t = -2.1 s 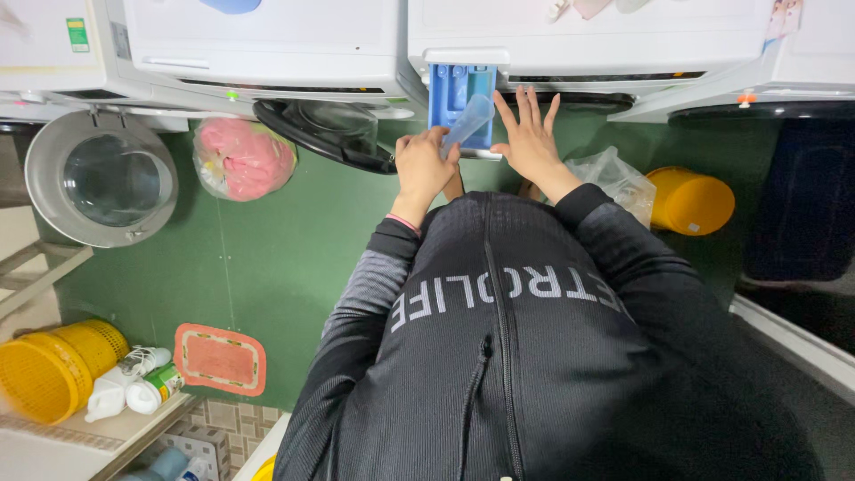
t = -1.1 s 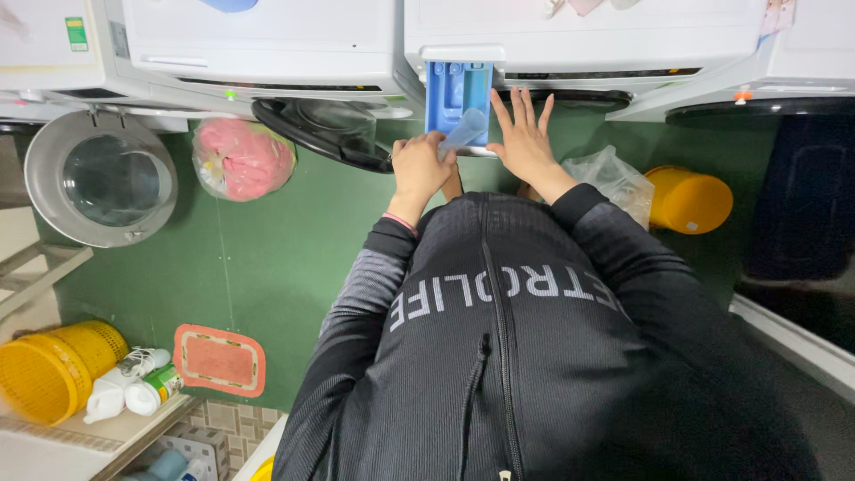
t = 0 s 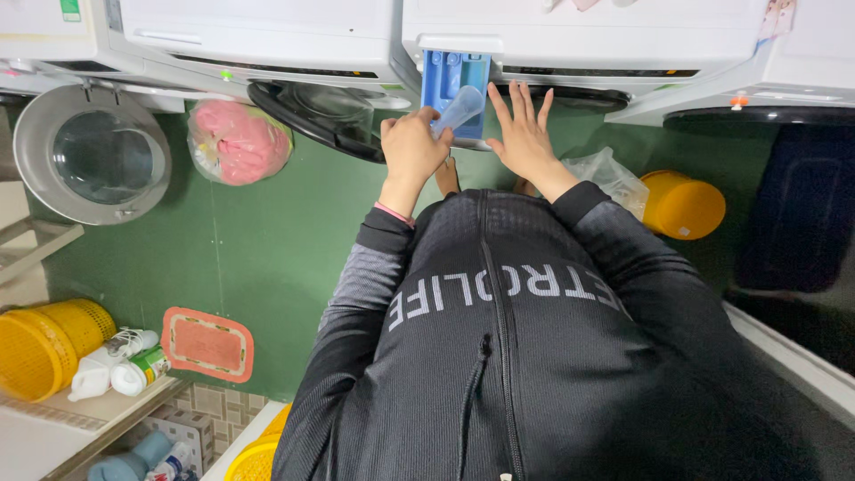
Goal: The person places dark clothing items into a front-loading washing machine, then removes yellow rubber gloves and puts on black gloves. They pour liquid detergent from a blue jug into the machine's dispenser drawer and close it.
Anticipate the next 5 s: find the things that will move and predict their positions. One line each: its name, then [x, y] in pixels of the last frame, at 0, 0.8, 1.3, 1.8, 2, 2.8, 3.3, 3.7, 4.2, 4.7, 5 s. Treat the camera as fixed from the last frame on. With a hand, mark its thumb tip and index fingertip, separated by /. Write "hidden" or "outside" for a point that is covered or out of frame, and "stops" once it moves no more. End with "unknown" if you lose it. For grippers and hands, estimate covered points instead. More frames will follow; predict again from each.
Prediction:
clear plastic measuring cup: [460, 108] [467, 114] [463, 110] [453, 110] [448, 109] [426, 96] [402, 105] [336, 37] outside outside outside
left hand: [448, 131]/[436, 120] [457, 135]/[444, 125] [448, 136]/[436, 126] [435, 131]/[427, 117] [424, 129]/[420, 113] [393, 109]/[400, 96] [377, 114]/[384, 96] [354, 65]/[352, 51] outside [314, 41]/[275, 14] [334, 123]/[316, 106]
right hand: [489, 144]/[493, 86] [506, 148]/[503, 93] [516, 154]/[511, 100] [518, 153]/[515, 99] [517, 153]/[516, 98] [495, 139]/[503, 82] [476, 127]/[492, 71] [436, 116]/[451, 66] [435, 128]/[446, 80] [438, 143]/[447, 96] [418, 165]/[412, 127]

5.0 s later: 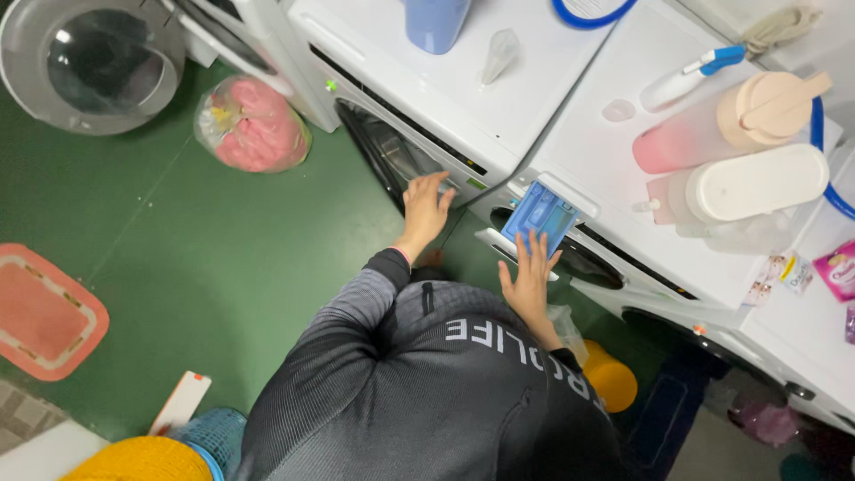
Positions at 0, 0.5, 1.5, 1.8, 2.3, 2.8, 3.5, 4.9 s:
left hand: [452, 193]/[447, 173] [420, 268]/[419, 250] [181, 204]/[178, 194] [148, 158]/[144, 149] [98, 52]/[97, 46] [34, 30]/outside outside outside
right hand: [501, 264]/[520, 235] [452, 289]/[471, 254] [223, 165]/[211, 121] [202, 60]/[203, 17] outside outside outside outside

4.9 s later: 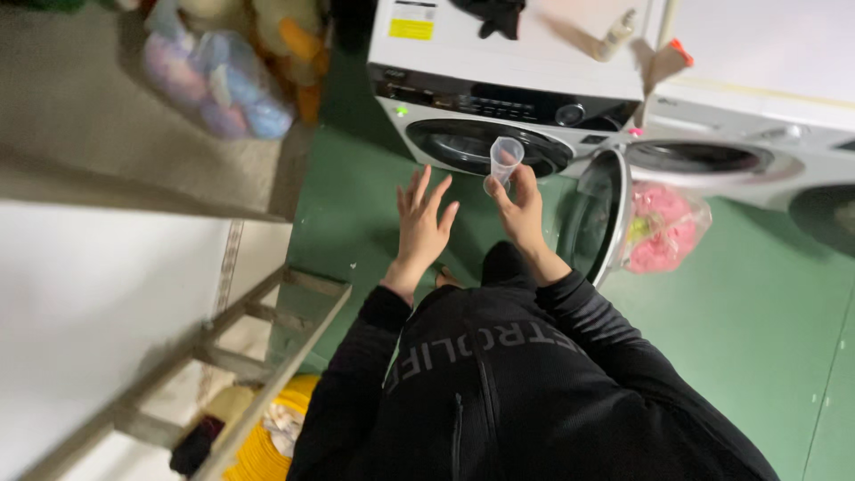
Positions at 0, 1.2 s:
clear plastic measuring cup: [504, 162] [634, 2]
left hand: [457, 205]/[449, 178] outside
right hand: [492, 184]/[503, 159] [612, 23]/[633, 3]

